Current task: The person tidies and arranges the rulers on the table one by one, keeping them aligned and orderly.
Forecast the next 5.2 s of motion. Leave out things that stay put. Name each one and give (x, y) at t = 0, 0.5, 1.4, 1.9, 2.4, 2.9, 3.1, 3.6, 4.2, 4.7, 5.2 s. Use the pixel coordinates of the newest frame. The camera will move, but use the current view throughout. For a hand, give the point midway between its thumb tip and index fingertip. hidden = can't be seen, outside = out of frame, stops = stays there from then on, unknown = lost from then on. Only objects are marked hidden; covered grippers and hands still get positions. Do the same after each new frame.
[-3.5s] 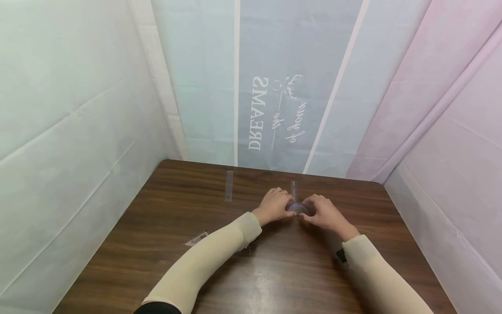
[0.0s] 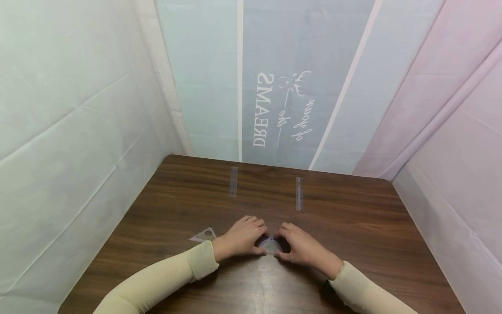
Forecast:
left hand: (270, 248) (270, 249) (270, 249) (271, 244) (262, 219) (249, 194) (247, 188) (242, 178) (236, 172) stops
right hand: (278, 250) (280, 250) (280, 250) (275, 248) (268, 230) (256, 214) (254, 209) (250, 200) (243, 197) (240, 195) (237, 193)

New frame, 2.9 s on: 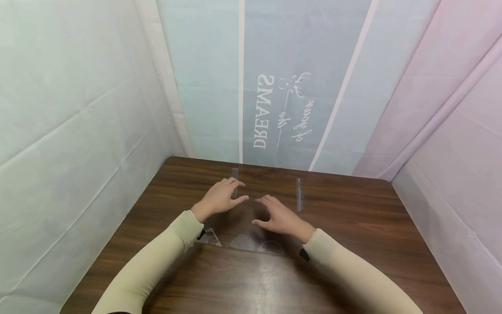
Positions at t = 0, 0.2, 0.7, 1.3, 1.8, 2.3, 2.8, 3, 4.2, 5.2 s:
left hand: (249, 194) (247, 188) (243, 179) (237, 173) stops
right hand: (257, 213) (254, 209) (251, 200) (244, 197) (241, 195) stops

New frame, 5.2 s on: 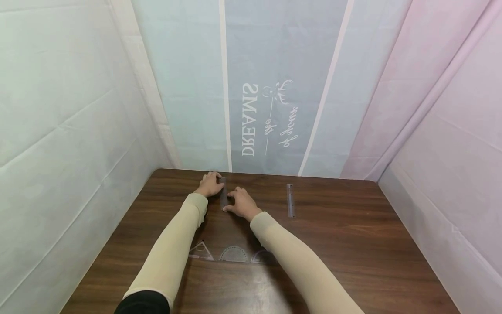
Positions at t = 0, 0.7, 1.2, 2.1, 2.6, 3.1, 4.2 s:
clear straight ruler: (224, 193) (222, 191) (224, 192) (235, 195) (245, 198) (257, 205) (278, 223)
left hand: (224, 181) (222, 178) (220, 178) (233, 181) (244, 188) (256, 194) (279, 211)
right hand: (228, 203) (227, 204) (229, 202) (242, 207) (253, 212) (264, 220) (286, 240)

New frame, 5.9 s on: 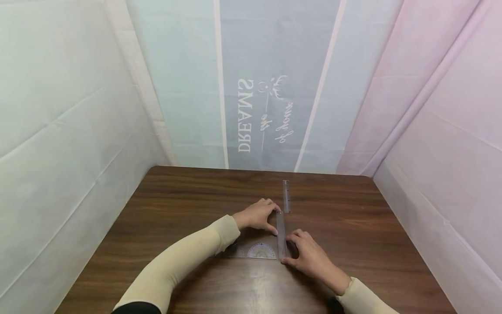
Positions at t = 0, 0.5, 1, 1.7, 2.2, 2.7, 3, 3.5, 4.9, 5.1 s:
left hand: (284, 224) (284, 225) (283, 225) (284, 225) (283, 225) (283, 222) (283, 219) (286, 209) (286, 187) (288, 187)
right hand: (288, 254) (288, 255) (288, 255) (288, 255) (288, 255) (288, 254) (290, 248) (297, 229) (295, 208) (296, 208)

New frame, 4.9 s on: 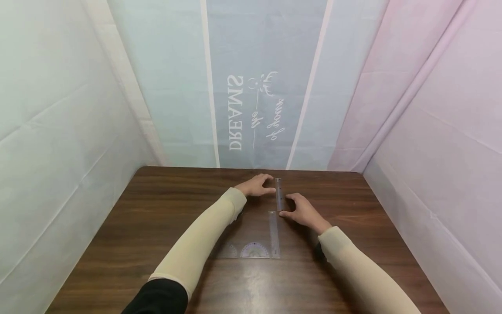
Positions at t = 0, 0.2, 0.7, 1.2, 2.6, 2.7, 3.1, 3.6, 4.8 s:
clear ruler with dark markings: (279, 194) (279, 194) (279, 194) (280, 195) (280, 195) (280, 195) (280, 195) (279, 193) (284, 207)
left hand: (278, 185) (280, 184) (281, 183) (282, 182) (282, 183) (281, 183) (281, 181) (280, 179) (285, 193)
right hand: (288, 206) (288, 206) (287, 207) (287, 207) (286, 207) (286, 207) (286, 207) (286, 207) (292, 222)

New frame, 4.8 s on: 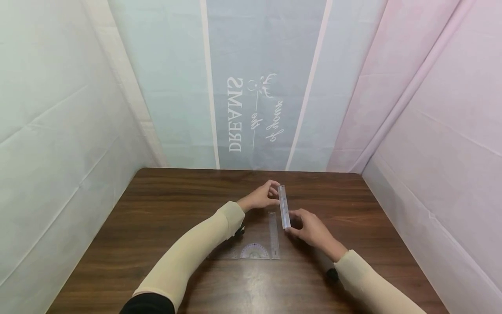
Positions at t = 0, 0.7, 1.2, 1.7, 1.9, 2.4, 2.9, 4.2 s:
clear ruler with dark markings: (284, 208) (285, 221) (286, 230) (285, 233) stops
left hand: (284, 194) (285, 208) (286, 217) (286, 222) stops
right hand: (292, 222) (292, 238) (293, 248) (293, 252) stops

